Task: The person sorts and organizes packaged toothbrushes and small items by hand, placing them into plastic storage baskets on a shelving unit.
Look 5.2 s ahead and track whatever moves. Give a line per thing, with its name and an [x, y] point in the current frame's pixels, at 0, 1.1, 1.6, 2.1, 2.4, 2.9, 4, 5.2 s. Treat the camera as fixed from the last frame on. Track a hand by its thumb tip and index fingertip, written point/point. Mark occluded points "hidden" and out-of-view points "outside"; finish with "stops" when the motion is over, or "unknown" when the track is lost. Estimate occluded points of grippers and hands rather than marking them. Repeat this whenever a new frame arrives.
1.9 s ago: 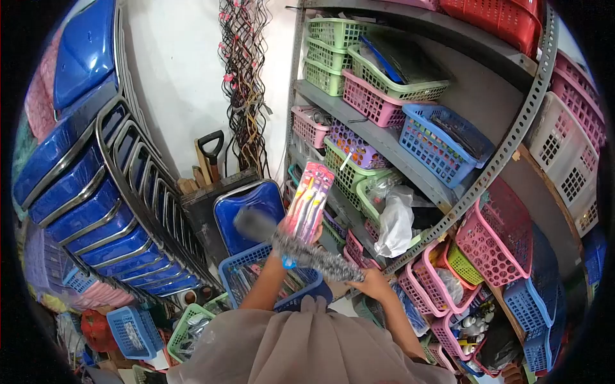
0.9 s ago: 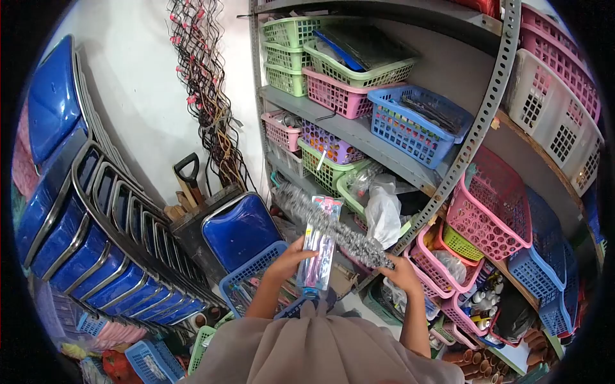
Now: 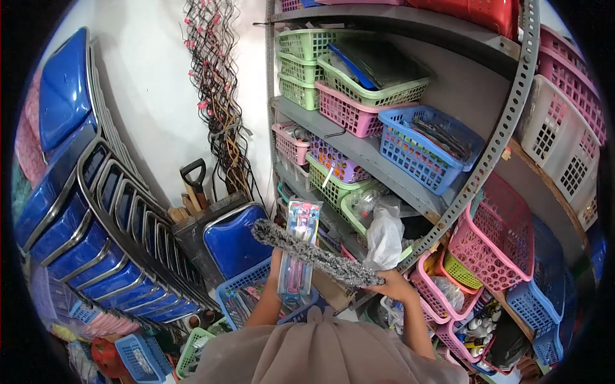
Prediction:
gray fluffy duster: [315, 255] [290, 252] [269, 278] [248, 285] [284, 235] [263, 288] hidden hidden
pink and blue toothbrush packs: [298, 251] [264, 271] [256, 271] [254, 266] [238, 274] [216, 295] [417, 88] [442, 131]
left hand: [280, 234]/[303, 229] [238, 248]/[268, 240] [241, 257]/[258, 249] [240, 255]/[262, 243] [224, 266]/[241, 253] [197, 285]/[216, 274] [393, 159]/[398, 138] [411, 158]/[415, 132]
right hand: [367, 291]/[367, 278] [336, 293]/[342, 289] [324, 304]/[330, 294] [310, 307]/[309, 294] [310, 276]/[319, 271] [279, 294]/[284, 282] [430, 106]/[441, 99] [428, 126]/[432, 124]

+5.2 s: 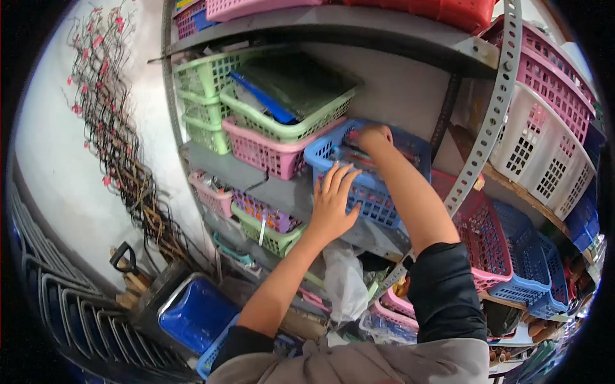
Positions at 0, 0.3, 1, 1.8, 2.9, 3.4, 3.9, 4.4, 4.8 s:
gray fluffy duster: hidden hidden [247, 354] [247, 344] [240, 324] [256, 349] [361, 340] [416, 372] [431, 360]
green and pink toothbrush packs: hidden hidden hidden [245, 366] [211, 357] [241, 363] [348, 364] [409, 360] [416, 378]
left hand: [357, 205]/[357, 173] [296, 228]/[285, 200] [240, 357]/[236, 352] [252, 363]/[243, 363] [225, 364]/[219, 356] [254, 377]/[249, 365] [351, 381]/[350, 366] [393, 380]/[403, 370] [400, 382]/[419, 370]
right hand: [365, 148]/[369, 143] [279, 186]/[283, 183] [268, 347]/[272, 342] [286, 350]/[286, 343] [282, 349]/[284, 342] [317, 362]/[319, 353] [404, 363]/[407, 355] [450, 381]/[457, 371] [456, 377]/[459, 373]

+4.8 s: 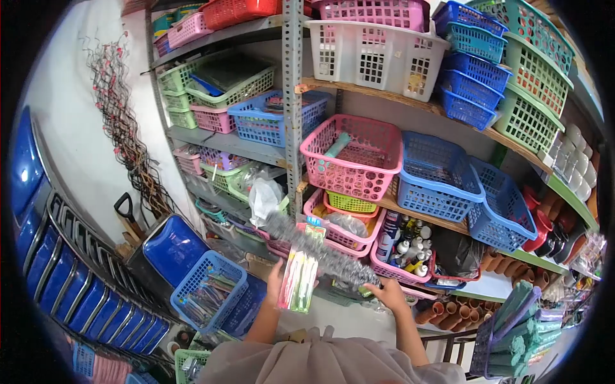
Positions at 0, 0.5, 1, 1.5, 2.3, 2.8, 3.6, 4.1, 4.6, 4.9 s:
gray fluffy duster: [322, 253] [291, 273] [264, 260] [245, 253] [198, 262] [234, 203] [206, 237] [204, 237] [198, 237] [190, 255]
green and pink toothbrush packs: [302, 265] [284, 259] [255, 261] [240, 257] [195, 221] [190, 223] [188, 240] [180, 235] [173, 234] [162, 237]
left hand: [281, 260]/[305, 257] [268, 258]/[286, 255] [238, 261]/[254, 257] [228, 259]/[240, 252] [185, 222]/[199, 212] [183, 223]/[190, 218] [185, 251]/[189, 243] [169, 242]/[181, 236] [164, 242]/[173, 237] [153, 245]/[160, 236]
right hand: [364, 286]/[376, 289] [348, 287]/[357, 283] [316, 287]/[335, 286] [293, 279]/[311, 277] [242, 256]/[255, 251] [261, 238]/[268, 243] [246, 241]/[253, 238] [244, 247]/[251, 245] [237, 250]/[245, 248] [226, 249]/[233, 245]

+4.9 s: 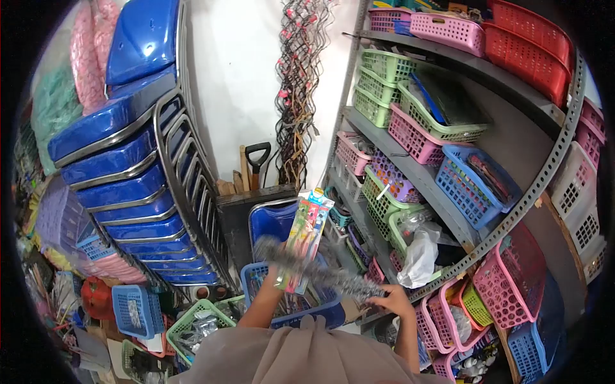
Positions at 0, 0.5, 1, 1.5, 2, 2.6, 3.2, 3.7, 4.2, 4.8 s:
gray fluffy duster: [319, 274] [294, 252] [266, 296] [292, 282] [303, 267] stops
green and pink toothbrush packs: [304, 241] [278, 249] [267, 257] [240, 271] [269, 259] [370, 232] [491, 130] [484, 173] [481, 169] [476, 171]
left hand: [287, 242]/[302, 237] [258, 243]/[280, 235] [248, 253]/[272, 248] [227, 267]/[242, 262] [257, 257]/[274, 252] [362, 250]/[367, 244] [467, 185]/[473, 163] unknown
right hand: [368, 299]/[374, 296] [334, 296]/[345, 286] [318, 315]/[323, 302] [317, 300]/[326, 291] [289, 280]/[287, 283] [371, 257]/[374, 247] [503, 149]/[507, 146] [479, 188]/[483, 190] [479, 173]/[484, 170] [343, 222]/[340, 218]

